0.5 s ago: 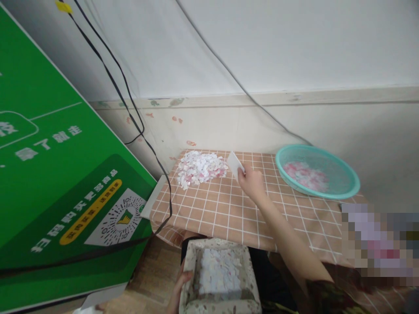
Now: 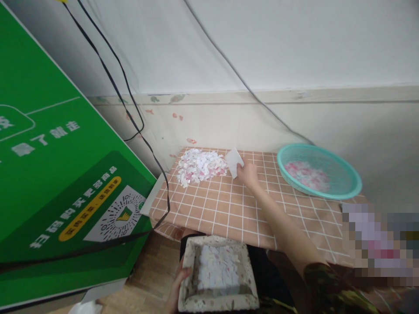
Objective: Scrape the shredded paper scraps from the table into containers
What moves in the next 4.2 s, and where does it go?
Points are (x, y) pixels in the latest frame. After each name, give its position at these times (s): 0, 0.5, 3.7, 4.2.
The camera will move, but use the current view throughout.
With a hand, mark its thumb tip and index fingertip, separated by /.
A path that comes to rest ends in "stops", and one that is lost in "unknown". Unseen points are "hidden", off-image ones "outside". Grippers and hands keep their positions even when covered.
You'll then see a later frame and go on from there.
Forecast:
white scraper card: (234, 162) (225, 181) (221, 175) (229, 177)
right hand: (240, 164)/(239, 159) (231, 184)/(228, 175) (230, 170)/(221, 169) (236, 170)/(227, 170)

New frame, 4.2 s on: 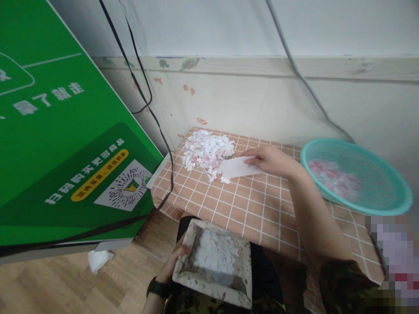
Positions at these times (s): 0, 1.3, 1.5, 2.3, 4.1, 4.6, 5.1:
white scraper card: (240, 167) (243, 174) (240, 173) (245, 162) (242, 176) (235, 174) (232, 171)
small clump of paper scraps: (223, 178) (221, 180) (221, 180) (224, 180) (232, 191) stops
right hand: (249, 161)/(238, 159) (249, 166)/(239, 166) (247, 166)/(237, 165) (253, 158)/(243, 152) (250, 170)/(239, 170) (242, 168)/(231, 165) (241, 166)/(229, 163)

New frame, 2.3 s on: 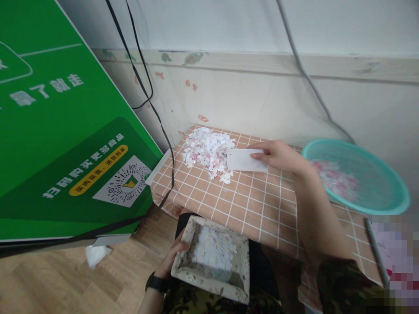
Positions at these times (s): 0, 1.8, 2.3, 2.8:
white scraper card: (246, 160) (243, 174) (236, 171) (233, 169)
small clump of paper scraps: (225, 177) (233, 189) stops
right hand: (255, 155)/(245, 150) (251, 168)/(240, 167) (244, 165)/(233, 163) (243, 164)/(231, 161)

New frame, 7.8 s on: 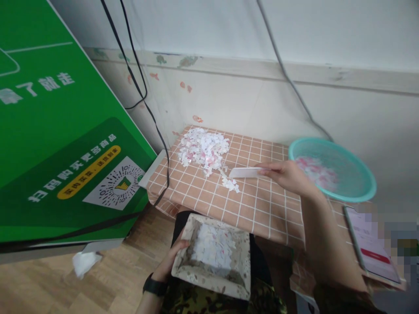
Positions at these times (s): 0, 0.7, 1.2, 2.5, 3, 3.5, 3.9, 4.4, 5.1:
white scraper card: (247, 173) (250, 197) (252, 205) (252, 204) (250, 209) (241, 228) (236, 234) (250, 188) (242, 202)
square cloth-lined wicker basket: (213, 254) (227, 273) (236, 289) hidden (216, 245) (215, 246) stops
small clump of paper scraps: (230, 183) (230, 191) (231, 198) (230, 198) (228, 204) (223, 212) (218, 220) (224, 193) (223, 198)
left hand: (189, 241)/(194, 236) (196, 268)/(201, 237) (202, 285)/(208, 255) unknown
right hand: (261, 172)/(253, 168) (264, 205)/(259, 196) (263, 212)/(257, 205) (265, 218)/(259, 210) (263, 223)/(256, 216) (256, 239)/(246, 231) (252, 245)/(242, 239) (264, 200)/(259, 192) (256, 212)/(250, 205)

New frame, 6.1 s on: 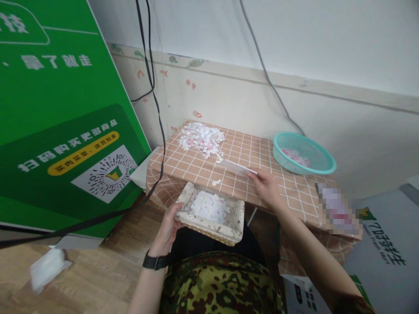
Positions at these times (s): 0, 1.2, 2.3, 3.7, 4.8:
white scraper card: (238, 168) (240, 179) (236, 167) (232, 158) (229, 155)
right hand: (248, 175)/(243, 171) (249, 186)/(244, 181) (246, 176)/(242, 172) (241, 164)/(238, 160) (239, 159)/(236, 161)

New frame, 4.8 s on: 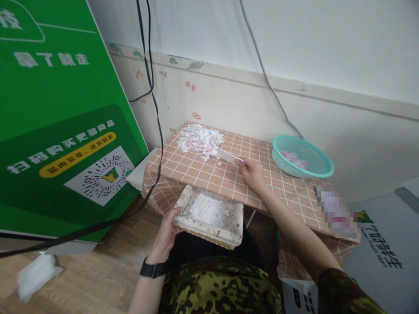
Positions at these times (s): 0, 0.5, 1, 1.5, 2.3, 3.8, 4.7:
white scraper card: (229, 158) (228, 157) (227, 157) (227, 153) (231, 156) (234, 159) (239, 156)
right hand: (239, 162)/(236, 164) (239, 161)/(235, 163) (238, 158)/(234, 158) (237, 153)/(235, 154) (241, 153)/(240, 155) (244, 160)/(244, 165) (248, 157)/(249, 165)

